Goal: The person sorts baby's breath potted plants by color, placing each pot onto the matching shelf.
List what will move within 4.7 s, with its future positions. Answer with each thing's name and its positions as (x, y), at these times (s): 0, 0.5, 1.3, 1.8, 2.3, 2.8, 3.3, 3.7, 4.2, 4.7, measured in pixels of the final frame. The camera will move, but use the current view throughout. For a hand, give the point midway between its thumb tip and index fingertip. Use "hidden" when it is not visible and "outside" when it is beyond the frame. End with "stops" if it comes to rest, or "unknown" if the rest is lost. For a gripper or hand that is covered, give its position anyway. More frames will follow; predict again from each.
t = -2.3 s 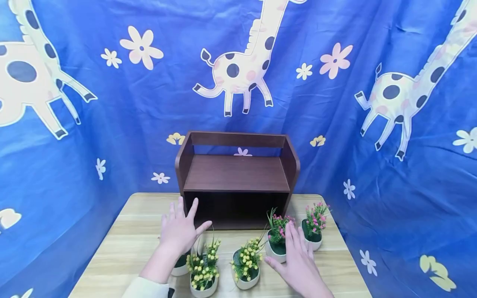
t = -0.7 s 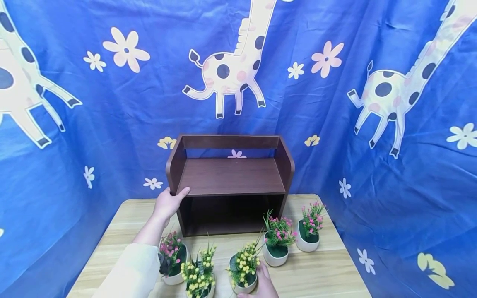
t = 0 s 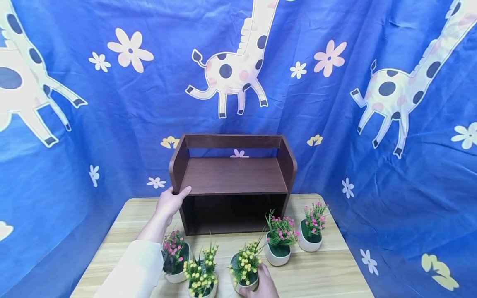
yellow flowers in white pot: (246, 270) (247, 264) (248, 247) (259, 223) (272, 197) (270, 183) (268, 175) (266, 170) (265, 165) (264, 162)
right hand: (232, 276) (236, 272) (238, 257) (250, 233) (258, 203) (260, 189) (257, 180) (255, 175) (254, 171) (253, 169)

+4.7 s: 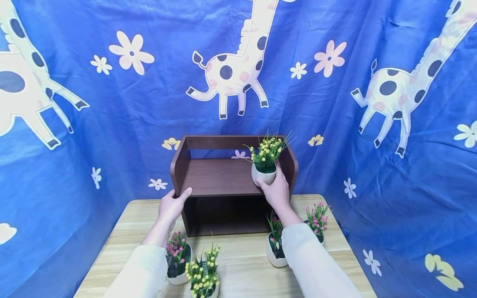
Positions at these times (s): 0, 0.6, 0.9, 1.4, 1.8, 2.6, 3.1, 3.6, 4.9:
right hand: (254, 170) (254, 171) (255, 173) (257, 179) (256, 192) (229, 245) (211, 283) unknown

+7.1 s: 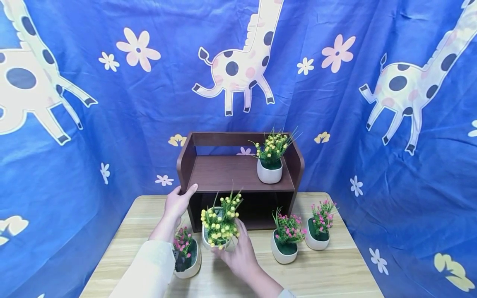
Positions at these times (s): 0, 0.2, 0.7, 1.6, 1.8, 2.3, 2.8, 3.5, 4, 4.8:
yellow flowers in white pot: (221, 226) (219, 221) (217, 199) (220, 179) (220, 175) (219, 169) (219, 165) (219, 161) stops
right hand: (211, 233) (210, 227) (205, 205) (210, 188) (212, 184) (210, 178) (210, 174) stops

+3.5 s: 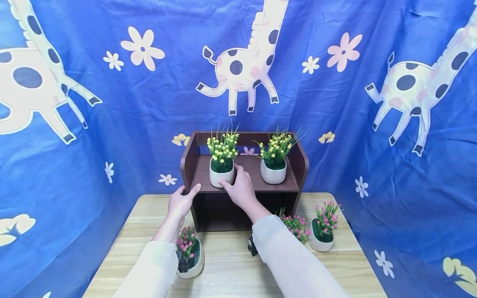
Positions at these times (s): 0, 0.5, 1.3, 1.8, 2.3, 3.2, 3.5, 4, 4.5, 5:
right hand: (214, 172) (214, 173) (216, 173) (218, 175) (214, 198) (234, 271) (243, 278) (263, 275) (281, 269) (285, 253)

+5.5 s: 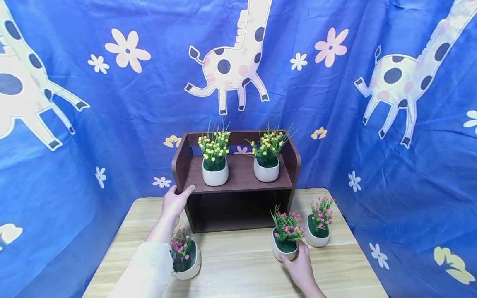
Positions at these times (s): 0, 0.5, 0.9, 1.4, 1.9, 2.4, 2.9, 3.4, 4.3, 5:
pink flowers in white pot: (286, 237) (286, 236) (286, 236) (284, 237) (272, 231) (259, 220) (255, 218) (252, 215) (248, 213) (243, 210)
right hand: (275, 247) (275, 246) (275, 247) (274, 247) (260, 243) (248, 230) (244, 228) (241, 224) (238, 222) (233, 220)

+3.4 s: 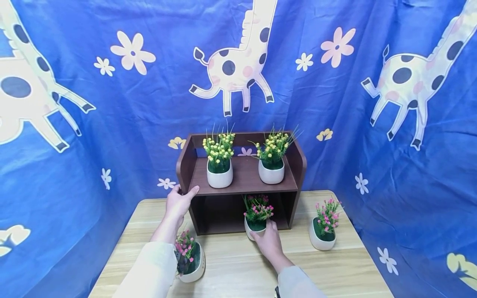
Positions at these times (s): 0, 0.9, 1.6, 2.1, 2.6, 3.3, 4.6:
pink flowers in white pot: (256, 218) (253, 215) (248, 213) (246, 211) stops
right hand: (246, 227) (243, 225) (238, 222) (235, 220) (235, 219) (236, 217) (261, 254)

